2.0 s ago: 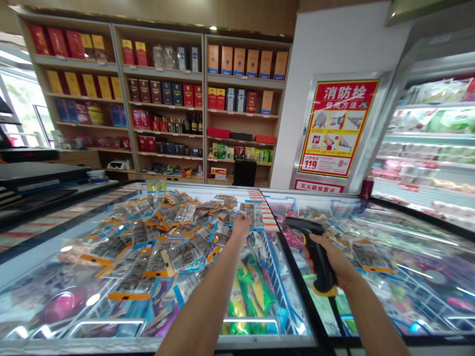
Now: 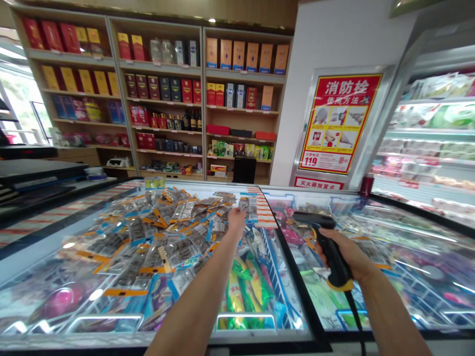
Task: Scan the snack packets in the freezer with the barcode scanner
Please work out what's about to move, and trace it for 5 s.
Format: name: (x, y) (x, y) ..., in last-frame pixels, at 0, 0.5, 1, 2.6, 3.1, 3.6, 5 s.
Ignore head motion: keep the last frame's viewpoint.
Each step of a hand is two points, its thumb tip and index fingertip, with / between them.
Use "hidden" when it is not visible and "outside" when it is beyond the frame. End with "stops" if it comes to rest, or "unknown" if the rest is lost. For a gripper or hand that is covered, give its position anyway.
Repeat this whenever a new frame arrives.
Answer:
black and yellow barcode scanner: (330, 248) (362, 253) (360, 250) hidden (300, 255) (303, 254) (348, 242)
clear snack packet with blue trim: (248, 209) (267, 211) (286, 213) hidden hidden hidden hidden
clear snack packet with blue trim: hidden hidden hidden (236, 203) (238, 204) (236, 202) (258, 207)
right hand: (318, 231)/(318, 242) (351, 236)/(350, 243) (347, 233)/(347, 241) unknown

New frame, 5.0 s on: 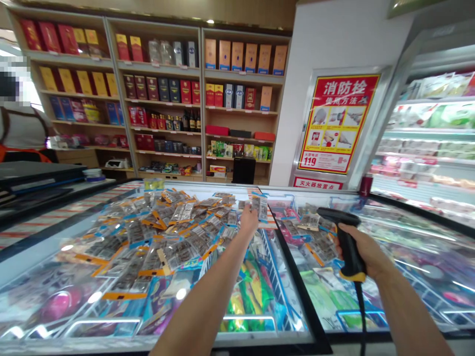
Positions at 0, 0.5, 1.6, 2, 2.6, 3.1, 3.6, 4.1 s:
black and yellow barcode scanner: (347, 243) (363, 250) (313, 247) (317, 247) (310, 252) (311, 253) (344, 246) (361, 250)
clear snack packet with blue trim: (258, 208) (286, 219) hidden hidden hidden hidden hidden hidden
clear snack packet with blue trim: hidden hidden (254, 285) (259, 240) (255, 206) (250, 208) (270, 213) (291, 218)
left hand: (255, 208)/(255, 205) (295, 229)/(300, 222) (256, 272)/(247, 256) (252, 228)/(249, 231) (251, 214)/(246, 211) (248, 215)/(243, 210) unknown
right hand: (335, 228)/(336, 234) (352, 233)/(353, 240) (303, 230)/(303, 243) (309, 230)/(306, 236) (302, 234)/(300, 243) (302, 235)/(300, 245) (334, 230)/(333, 237) (351, 234)/(350, 240)

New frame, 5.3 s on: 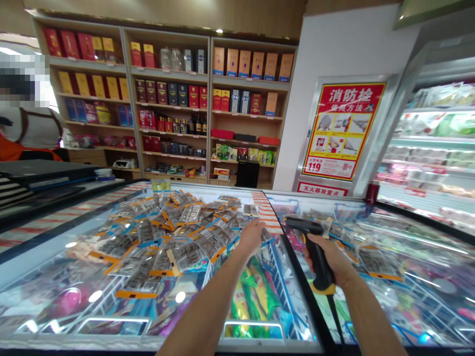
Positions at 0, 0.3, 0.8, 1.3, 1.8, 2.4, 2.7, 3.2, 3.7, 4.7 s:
black and yellow barcode scanner: (315, 253) (318, 257) (320, 258) (314, 260) (317, 258) (355, 257) (372, 262) (346, 254) (317, 251) (307, 260)
clear snack packet with blue trim: (263, 236) (262, 236) (269, 228) (248, 217) (251, 214) (286, 220) (290, 223) hidden hidden hidden
left hand: (262, 233)/(267, 228) (268, 240)/(260, 227) (262, 237)/(260, 222) (251, 227)/(248, 215) (250, 227)/(250, 214) (284, 232)/(284, 219) (295, 235)/(293, 224) (265, 225)/(263, 219) (250, 230)/(250, 227) (247, 222)/(247, 215)
right hand: (307, 236)/(307, 248) (308, 239)/(309, 251) (309, 240)/(310, 253) (305, 241)/(301, 249) (308, 239)/(307, 250) (345, 239)/(345, 248) (359, 244)/(359, 252) (334, 236)/(333, 244) (308, 235)/(308, 245) (299, 241)/(293, 247)

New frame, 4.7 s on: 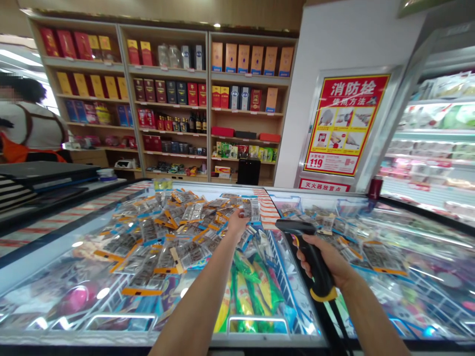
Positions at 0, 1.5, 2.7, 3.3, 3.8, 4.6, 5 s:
black and yellow barcode scanner: (310, 256) (332, 252) (305, 260) (309, 258) (349, 252) (309, 249) (284, 251)
right hand: (301, 237)/(296, 243) (323, 233)/(322, 244) (296, 239)/(292, 246) (301, 240)/(298, 248) (340, 233)/(338, 241) (299, 231)/(299, 242) (273, 234)/(274, 244)

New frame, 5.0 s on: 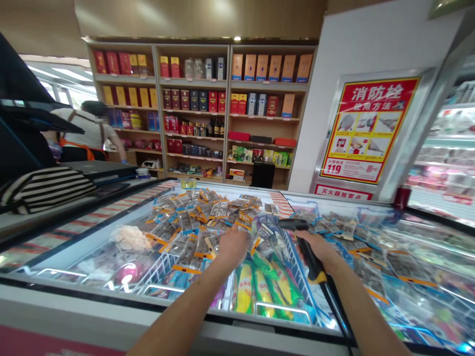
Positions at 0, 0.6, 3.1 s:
black and yellow barcode scanner: (307, 248) (317, 252) (370, 250)
clear snack packet with orange trim: (239, 230) (263, 234) hidden
left hand: (245, 243)/(245, 240) (260, 232)/(254, 222) (272, 227)/(271, 219)
right hand: (296, 232)/(296, 241) (307, 236)/(305, 243) (358, 234)/(361, 242)

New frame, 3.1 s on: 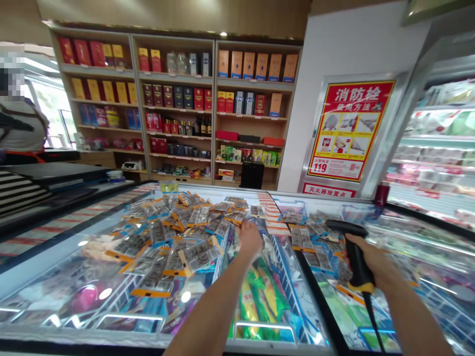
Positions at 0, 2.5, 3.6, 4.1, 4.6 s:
black and yellow barcode scanner: (355, 254) (300, 260) (317, 258) (302, 268) (336, 257)
clear snack packet with orange trim: hidden hidden (263, 238) (251, 218) (266, 228)
left hand: (257, 232)/(256, 224) (236, 217)/(237, 208) (265, 244)/(259, 231) (247, 223)/(249, 217) (262, 230)/(264, 225)
right hand: (343, 237)/(346, 246) (291, 245)/(291, 254) (308, 239)/(306, 250) (292, 247)/(289, 254) (327, 239)/(326, 249)

